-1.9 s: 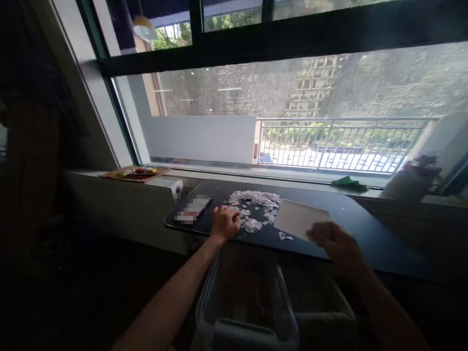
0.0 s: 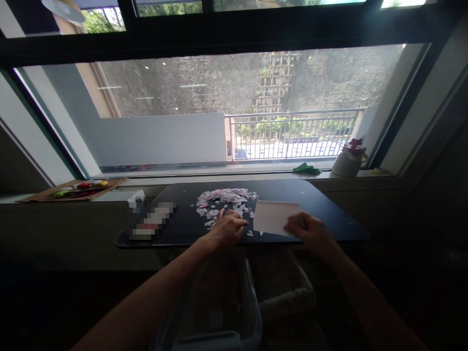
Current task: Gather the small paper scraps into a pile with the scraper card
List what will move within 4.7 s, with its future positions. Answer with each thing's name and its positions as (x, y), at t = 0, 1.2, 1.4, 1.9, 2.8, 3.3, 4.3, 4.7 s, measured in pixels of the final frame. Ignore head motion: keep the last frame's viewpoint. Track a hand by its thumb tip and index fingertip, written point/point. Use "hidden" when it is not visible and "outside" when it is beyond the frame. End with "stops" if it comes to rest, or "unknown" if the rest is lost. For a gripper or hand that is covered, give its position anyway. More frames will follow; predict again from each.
white scraper card: (276, 217) (280, 219) (285, 224) (283, 223) (248, 226) (250, 213) (239, 216) (250, 216)
left hand: (240, 227)/(248, 228) (219, 221)/(226, 218) (204, 212)/(210, 209) (192, 220)/(196, 216) (195, 222)/(200, 218) (195, 222)/(200, 218) (210, 238)/(217, 239) (216, 235)/(224, 232)
right hand: (286, 224)/(289, 225) (288, 222)/(290, 221) (295, 226)/(297, 227) (293, 226)/(295, 224) (258, 227)/(260, 228) (258, 217)/(259, 218) (250, 220)/(251, 219) (259, 220)/(260, 219)

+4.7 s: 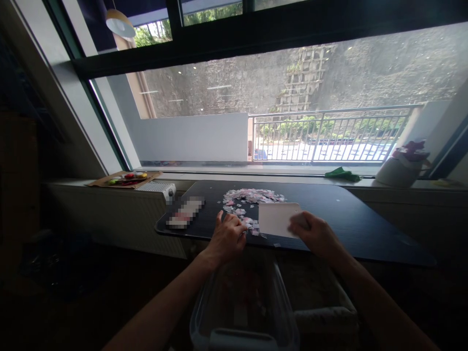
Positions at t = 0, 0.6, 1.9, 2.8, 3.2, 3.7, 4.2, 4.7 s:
white scraper card: (279, 219) (280, 225) (299, 219) (280, 221) (277, 219) (286, 219) (304, 219) (307, 220)
left hand: (243, 234)/(250, 232) (245, 239)/(250, 240) (271, 254)/(279, 243) (252, 245)/(257, 237) (252, 244)/(257, 237) (255, 244)/(258, 239) (271, 245)/(272, 240) (275, 247)/(275, 240)
right hand: (290, 225)/(290, 224) (293, 230)/(293, 230) (312, 226)/(311, 227) (292, 226)/(293, 226) (290, 225)/(290, 225) (299, 225)/(298, 224) (317, 225)/(317, 226) (321, 225)/(321, 225)

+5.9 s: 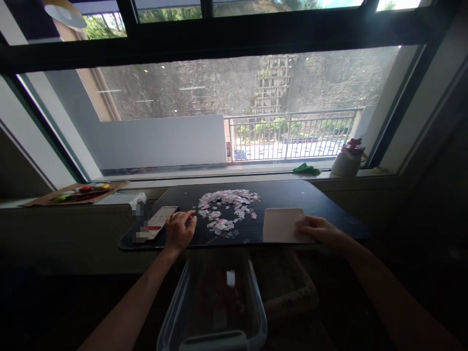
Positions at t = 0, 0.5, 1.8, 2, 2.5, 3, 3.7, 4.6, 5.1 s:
white scraper card: (284, 225) (262, 218) (276, 233) (265, 242) (247, 243) (260, 229) (250, 227) (251, 217) (256, 216)
left hand: (193, 217)/(196, 214) (196, 220)/(198, 216) (196, 221)/(198, 218) (196, 221)/(199, 218) (197, 220)/(199, 217) (198, 220)/(199, 218) (198, 221)/(199, 218) (220, 238)/(223, 236) (226, 244)/(228, 247)
right hand: (294, 229)/(295, 227) (269, 223)/(270, 222) (283, 243)/(287, 243) (272, 256)/(274, 256) (258, 253)/(257, 252) (267, 237)/(269, 236) (257, 224)/(258, 222) (259, 218)/(258, 216) (262, 217)/(263, 214)

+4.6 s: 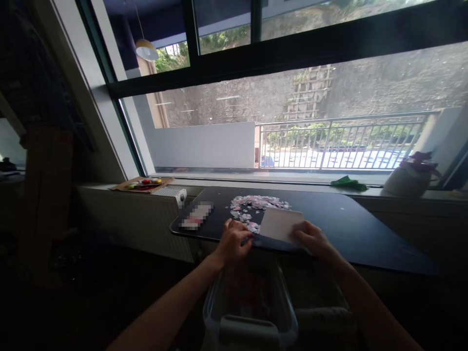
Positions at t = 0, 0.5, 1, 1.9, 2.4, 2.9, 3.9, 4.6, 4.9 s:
white scraper card: (281, 225) (286, 225) (286, 225) (277, 223) (275, 225) (271, 228) (273, 225) stops
left hand: (250, 239)/(253, 238) (255, 246)/(257, 249) (249, 239)/(250, 242) (241, 230)/(245, 232) (238, 229)/(242, 228) (236, 228)/(242, 226) (239, 238)/(246, 232) (241, 238)/(246, 232) (239, 241)/(244, 238)
right hand: (289, 228)/(288, 225) (293, 227)/(294, 224) (295, 230)/(296, 231) (285, 228)/(286, 229) (285, 231)/(285, 230) (282, 233)/(282, 234) (283, 230)/(283, 231) stops

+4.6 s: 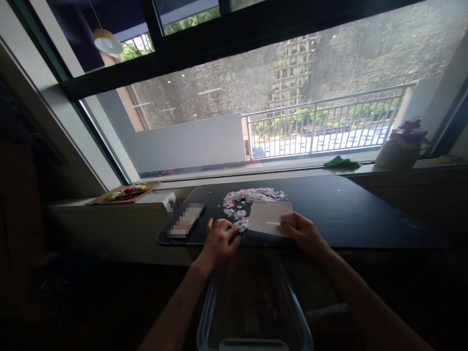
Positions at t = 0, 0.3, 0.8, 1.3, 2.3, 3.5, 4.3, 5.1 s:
white scraper card: (271, 218) (270, 219) (265, 223) (263, 224) (290, 240) (276, 225) (275, 217) (288, 220)
left hand: (236, 238)/(241, 230) (234, 241)/(239, 237) (230, 236)/(234, 237) (228, 245)/(236, 243) (240, 249)/(244, 254) (231, 225)/(234, 224) stops
right hand: (280, 223)/(279, 221) (280, 223)/(280, 222) (275, 227)/(277, 228) (273, 228)/(275, 229) (304, 250)/(305, 251) (289, 229)/(289, 229) (285, 222)/(283, 221) (301, 227)/(299, 224)

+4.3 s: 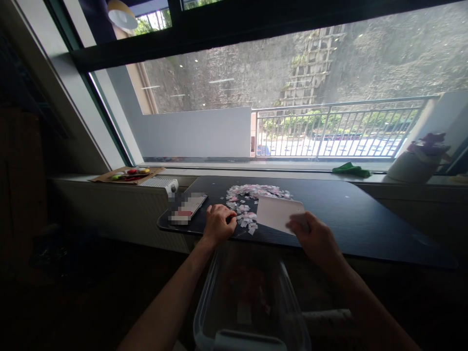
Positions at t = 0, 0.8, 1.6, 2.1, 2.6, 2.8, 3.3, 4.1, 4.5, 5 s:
white scraper card: (280, 215) (293, 220) (302, 218) (283, 224) (302, 218) (283, 213) (277, 213) (277, 224) (283, 229) (269, 232)
left hand: (233, 218)/(237, 218) (233, 218)/(237, 217) (255, 230)/(261, 231) (244, 231)/(252, 231) (242, 231)/(252, 228) (237, 233)/(247, 231) (238, 234)/(246, 233) (240, 239)/(249, 238) (238, 239)/(247, 239) (233, 240)/(243, 240)
right hand: (290, 222)/(288, 221) (306, 228)/(304, 226) (314, 224)/(315, 225) (294, 229)/(295, 230) (313, 224)/(314, 223) (295, 220)/(294, 219) (289, 220)/(288, 219) (287, 232)/(289, 234) (295, 236)/(297, 239) (281, 237)/(282, 239)

